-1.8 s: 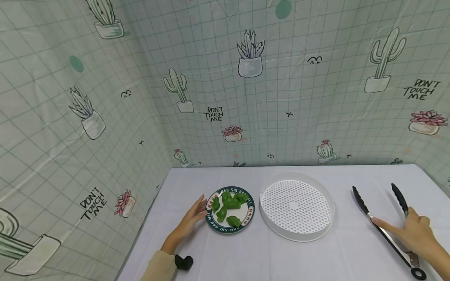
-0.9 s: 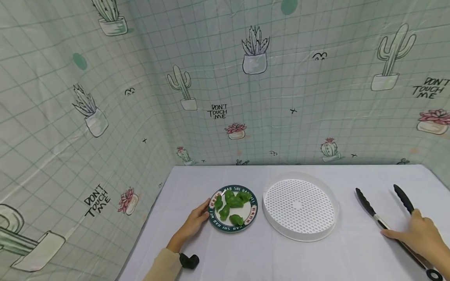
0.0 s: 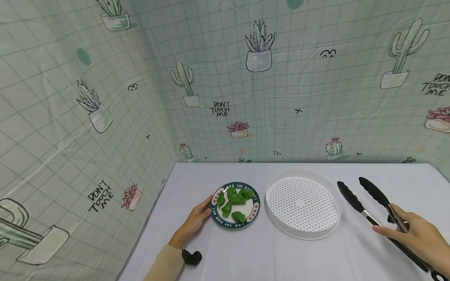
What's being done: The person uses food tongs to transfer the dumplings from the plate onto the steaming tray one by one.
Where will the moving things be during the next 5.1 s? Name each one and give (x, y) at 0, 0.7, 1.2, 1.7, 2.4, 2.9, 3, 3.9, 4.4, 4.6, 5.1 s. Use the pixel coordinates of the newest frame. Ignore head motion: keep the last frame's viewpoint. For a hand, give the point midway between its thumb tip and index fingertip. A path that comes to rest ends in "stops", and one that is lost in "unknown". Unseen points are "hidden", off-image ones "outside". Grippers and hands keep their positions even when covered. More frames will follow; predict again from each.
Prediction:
black and steel food tongs: (391, 228) (321, 229) (283, 235) (272, 233) (269, 235) (268, 235) (269, 235) (281, 220) (305, 212) (311, 211) (315, 206)
green dumpling: (238, 217) (238, 217) (238, 217) (238, 217) (239, 217) (240, 217) (240, 217) (247, 195) (274, 189) (282, 188) (288, 187)
right hand: (383, 212) (311, 217) (276, 226) (264, 227) (261, 229) (261, 229) (262, 228) (272, 213) (296, 204) (302, 204) (307, 200)

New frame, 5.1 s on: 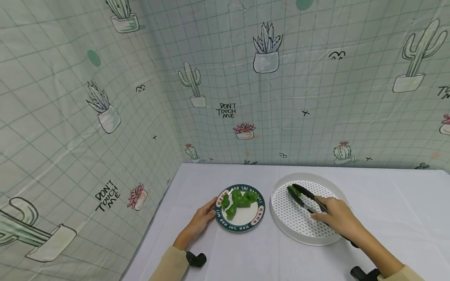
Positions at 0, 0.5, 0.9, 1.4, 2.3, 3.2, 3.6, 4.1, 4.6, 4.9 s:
black and steel food tongs: (321, 212) (321, 210) (314, 209) (285, 220) (262, 234) (257, 234) (258, 235) (271, 235) (293, 235) (305, 235)
green dumpling: (231, 212) (231, 212) (231, 212) (231, 212) (231, 212) (230, 209) (230, 208) (238, 205) (255, 202) (267, 199)
right hand: (313, 205) (313, 203) (303, 200) (278, 211) (256, 226) (252, 228) (252, 227) (264, 226) (285, 226) (296, 224)

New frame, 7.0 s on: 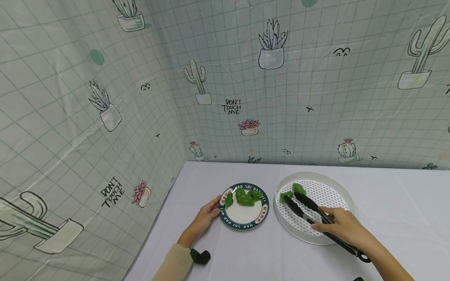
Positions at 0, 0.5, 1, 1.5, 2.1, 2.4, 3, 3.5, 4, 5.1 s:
black and steel food tongs: (323, 223) (317, 217) (292, 216) (278, 213) (272, 217) (270, 217) (270, 222) (271, 227) (273, 226) (308, 218)
green dumpling: (247, 201) (247, 201) (247, 201) (247, 201) (247, 201) (249, 200) (247, 204) (249, 205) (249, 205) (277, 191)
right hand: (314, 215) (308, 208) (285, 208) (272, 207) (268, 209) (267, 211) (265, 215) (266, 219) (267, 218) (299, 209)

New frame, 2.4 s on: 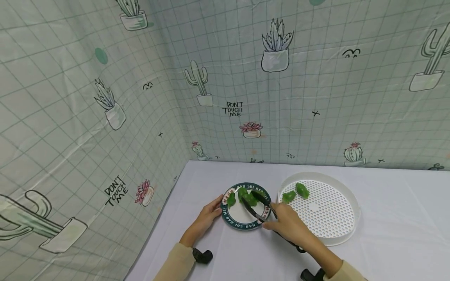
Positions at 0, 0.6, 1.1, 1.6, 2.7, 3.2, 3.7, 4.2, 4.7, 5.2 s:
black and steel food tongs: (271, 219) (271, 224) (272, 229) (274, 228) (309, 221) (327, 217) (337, 215) (338, 214) (337, 214) (332, 212)
green dumpling: (250, 201) (249, 205) (250, 206) (250, 206) (278, 194) (299, 189) (311, 189) (315, 190) stops
right hand: (268, 213) (266, 217) (267, 221) (268, 220) (300, 212) (319, 207) (329, 207) (331, 206) (332, 207) (324, 201)

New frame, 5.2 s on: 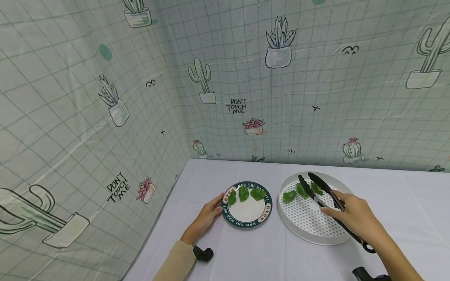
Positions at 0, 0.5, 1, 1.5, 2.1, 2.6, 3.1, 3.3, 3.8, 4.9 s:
black and steel food tongs: (335, 209) (308, 210) (292, 211) (286, 210) (284, 210) (284, 212) (291, 214) (298, 216) (316, 224) (342, 220)
green dumpling: (258, 194) (258, 194) (258, 194) (258, 194) (257, 193) (255, 193) (258, 192) (262, 192) (275, 197) (296, 199)
right hand: (326, 199) (299, 201) (284, 203) (280, 203) (277, 205) (277, 206) (282, 207) (288, 208) (305, 214) (330, 211)

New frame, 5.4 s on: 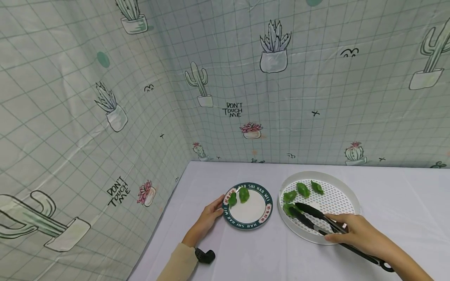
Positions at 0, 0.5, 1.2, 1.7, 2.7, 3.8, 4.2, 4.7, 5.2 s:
black and steel food tongs: (337, 233) (334, 226) (293, 217) (273, 215) (264, 214) (265, 214) (264, 212) (266, 212) (273, 216)
right hand: (324, 224) (321, 216) (285, 207) (267, 208) (261, 208) (261, 207) (260, 208) (262, 206) (269, 207)

